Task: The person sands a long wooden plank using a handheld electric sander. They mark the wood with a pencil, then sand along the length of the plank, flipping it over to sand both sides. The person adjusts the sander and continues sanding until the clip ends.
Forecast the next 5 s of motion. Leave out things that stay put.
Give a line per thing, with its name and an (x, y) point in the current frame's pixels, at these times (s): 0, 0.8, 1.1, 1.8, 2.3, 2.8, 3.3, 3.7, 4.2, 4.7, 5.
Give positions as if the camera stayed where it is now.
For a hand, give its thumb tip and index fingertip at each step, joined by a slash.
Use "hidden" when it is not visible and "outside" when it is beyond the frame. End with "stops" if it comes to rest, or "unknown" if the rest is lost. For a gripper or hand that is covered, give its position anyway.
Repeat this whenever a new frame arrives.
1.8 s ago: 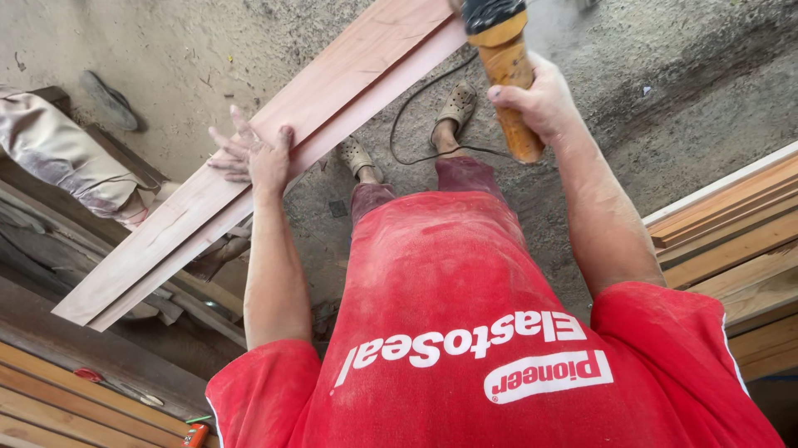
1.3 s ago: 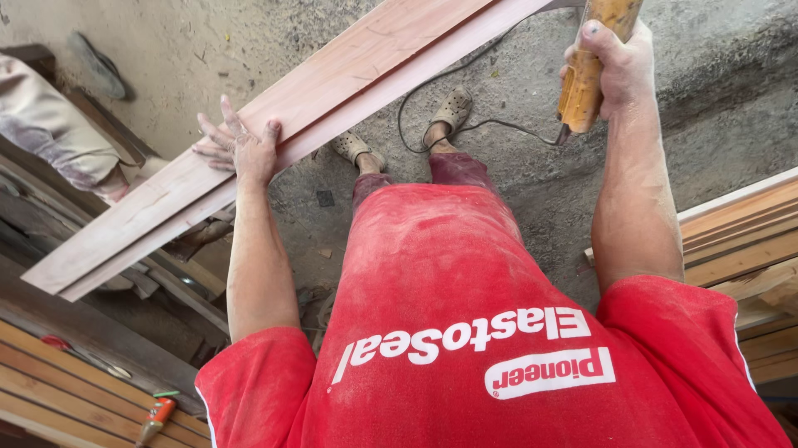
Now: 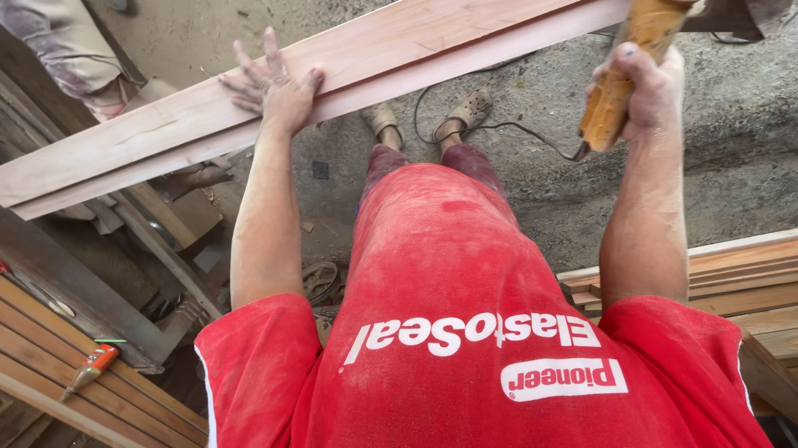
yellow and black corded disc sander: (638, 47) (330, 108) (422, 82) (365, 118) (488, 106) (443, 114) (489, 116) (467, 110) (430, 116) (414, 121) (292, 135)
left hand: (325, 75)/(270, 31) (188, 109)/(151, 91) (189, 106)/(150, 89) (187, 106)/(147, 88) (186, 105)/(145, 90) (184, 105)/(144, 89) (183, 105)/(142, 89) (188, 103)/(148, 89) (194, 107)/(153, 91) (199, 103)/(158, 88) (194, 108)/(157, 93)
right hand: (620, 53)/(628, 37) (326, 148)/(342, 124) (407, 115)/(421, 92) (355, 151)/(369, 128) (470, 109)/(484, 91) (424, 142)/(438, 117) (471, 125)/(485, 105) (446, 127)/(462, 107) (412, 141)/(428, 118) (397, 145)/(413, 128) (293, 171)/(307, 146)

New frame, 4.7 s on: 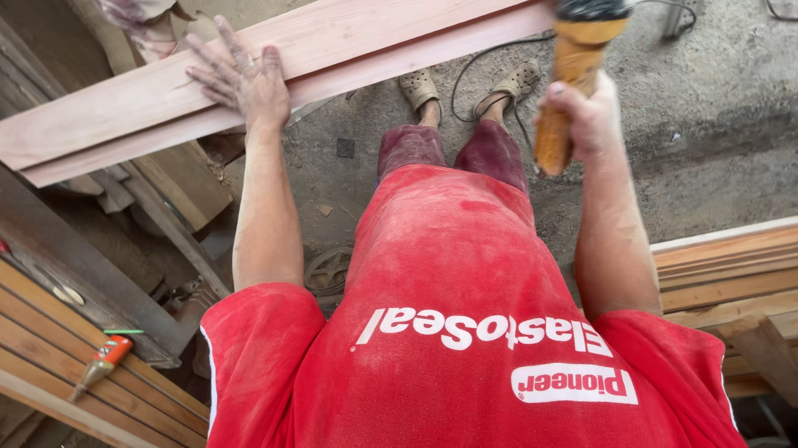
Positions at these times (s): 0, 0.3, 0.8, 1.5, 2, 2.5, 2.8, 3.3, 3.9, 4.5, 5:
yellow and black corded disc sander: (577, 60) (413, 79) (552, 44) outside outside outside outside outside outside outside outside
left hand: (270, 48)/(223, 26) (261, 54)/(219, 34) (320, 56)/(271, 25) outside outside outside outside outside outside outside outside
right hand: (556, 88)/(563, 71) (413, 122)/(424, 95) (536, 91)/(541, 65) outside outside outside outside outside outside outside outside

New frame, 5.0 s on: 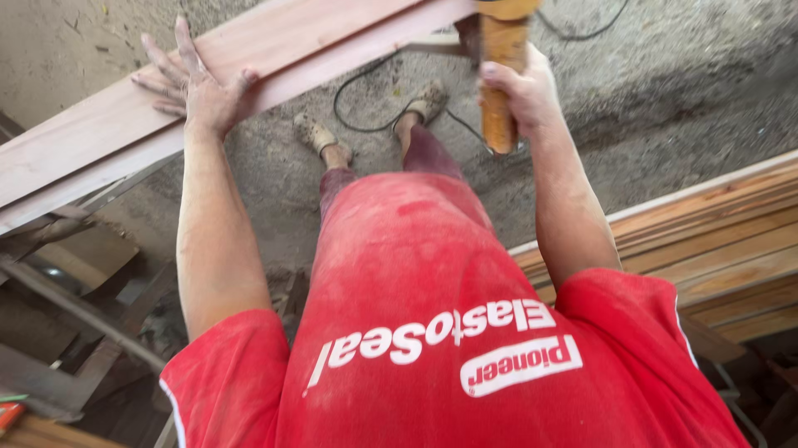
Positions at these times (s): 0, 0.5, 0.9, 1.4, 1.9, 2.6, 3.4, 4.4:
yellow and black corded disc sander: (504, 44) (464, 57) (482, 31) (473, 18) (585, 27) (360, 66) (357, 85) (312, 107)
left hand: (258, 81)/(181, 27) (256, 85)/(180, 29) (262, 82)/(182, 28) (261, 82)/(181, 26) (260, 80)/(177, 25) (256, 81)/(184, 35) (110, 132)/(53, 139) (101, 125)/(44, 135)
right hand: (486, 69)/(492, 46) (452, 92)/(458, 64) (465, 55)/(476, 28) (457, 45)/(465, 19) outside (345, 90)/(353, 60) (343, 115)/(357, 89) (312, 151)/(326, 126)

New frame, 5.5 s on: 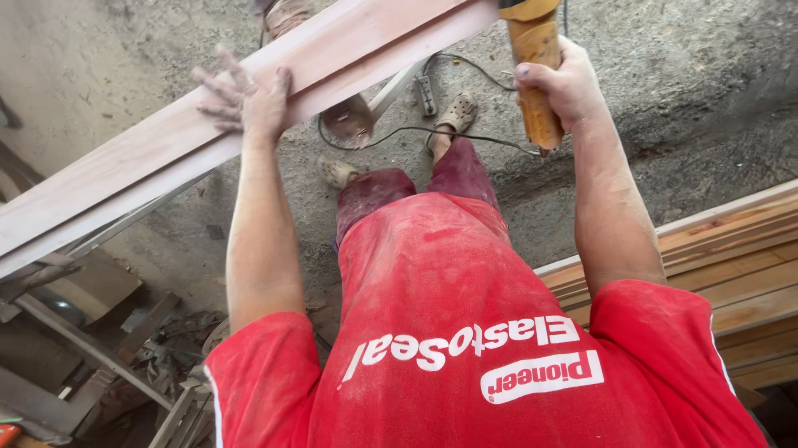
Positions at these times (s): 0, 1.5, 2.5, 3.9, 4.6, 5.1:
yellow and black corded disc sander: (534, 44) outside (469, 55) (489, 61) (459, 89) (405, 71)
left hand: (290, 73)/(219, 53) (309, 101)/(229, 56) (309, 98)/(227, 55) (294, 91)/(231, 53) (290, 90)/(228, 50) (289, 83)/(239, 51)
right hand: (521, 71)/(526, 53) outside (460, 92)/(469, 70) (468, 72)/(476, 55) (442, 107)/(448, 88) (394, 113)/(401, 100)

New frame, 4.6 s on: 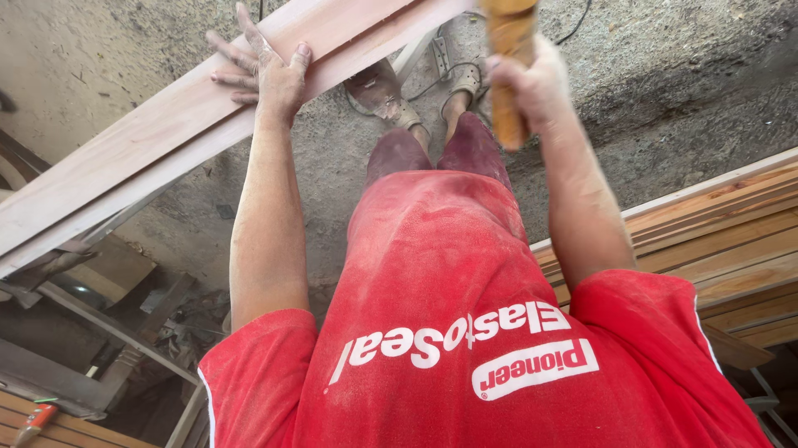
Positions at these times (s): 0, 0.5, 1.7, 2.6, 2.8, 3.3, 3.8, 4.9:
yellow and black corded disc sander: (510, 40) (446, 22) (689, 80) outside outside outside outside outside
left hand: (308, 54)/(238, 10) (308, 46)/(251, 11) (601, 214)/(638, 211) (467, 172)/(469, 160) (404, 189)/(403, 185) (389, 234)/(390, 226) (583, 205)/(579, 195) (683, 59)/(698, 27)
right hand: (492, 63)/(495, 40) (434, 73)/(439, 57) (638, 112)/(611, 101) outside outside outside outside outside

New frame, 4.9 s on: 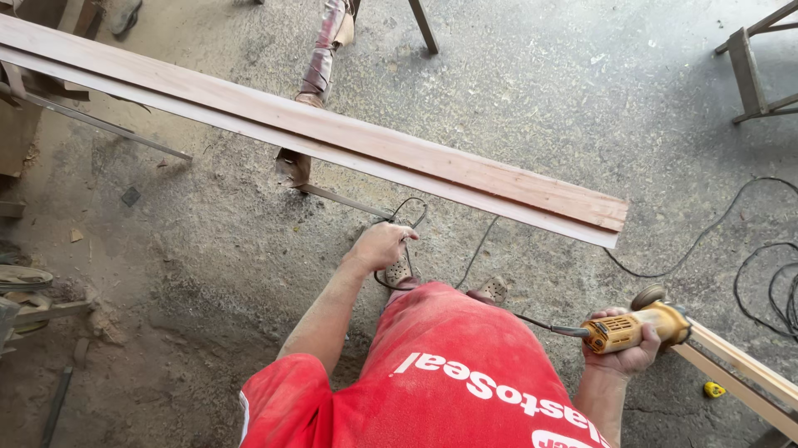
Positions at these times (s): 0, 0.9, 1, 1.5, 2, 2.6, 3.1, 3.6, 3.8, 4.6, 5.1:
yellow and black corded disc sander: (636, 327) (569, 228) (550, 233) (495, 231) (475, 246) (459, 251) (460, 252) (458, 255) stops
left hand: (401, 243)/(416, 238) (432, 265)/(434, 252) (420, 253)/(421, 240) (389, 217)/(392, 202) (387, 217)/(399, 201) (411, 211)/(430, 200) (416, 214)/(433, 201) (410, 216)/(431, 201) (410, 216)/(431, 201) (410, 211)/(439, 210) (413, 219)/(437, 213)
right hand: (647, 325)/(632, 307) (545, 275)/(550, 258) (529, 276)/(532, 255) (495, 288)/(502, 263) (482, 301)/(490, 273) (476, 301)/(479, 271) (477, 301)/(479, 271) (475, 305)/(480, 275) (476, 304)/(481, 275) (477, 304)/(482, 272) (478, 305)/(477, 269)

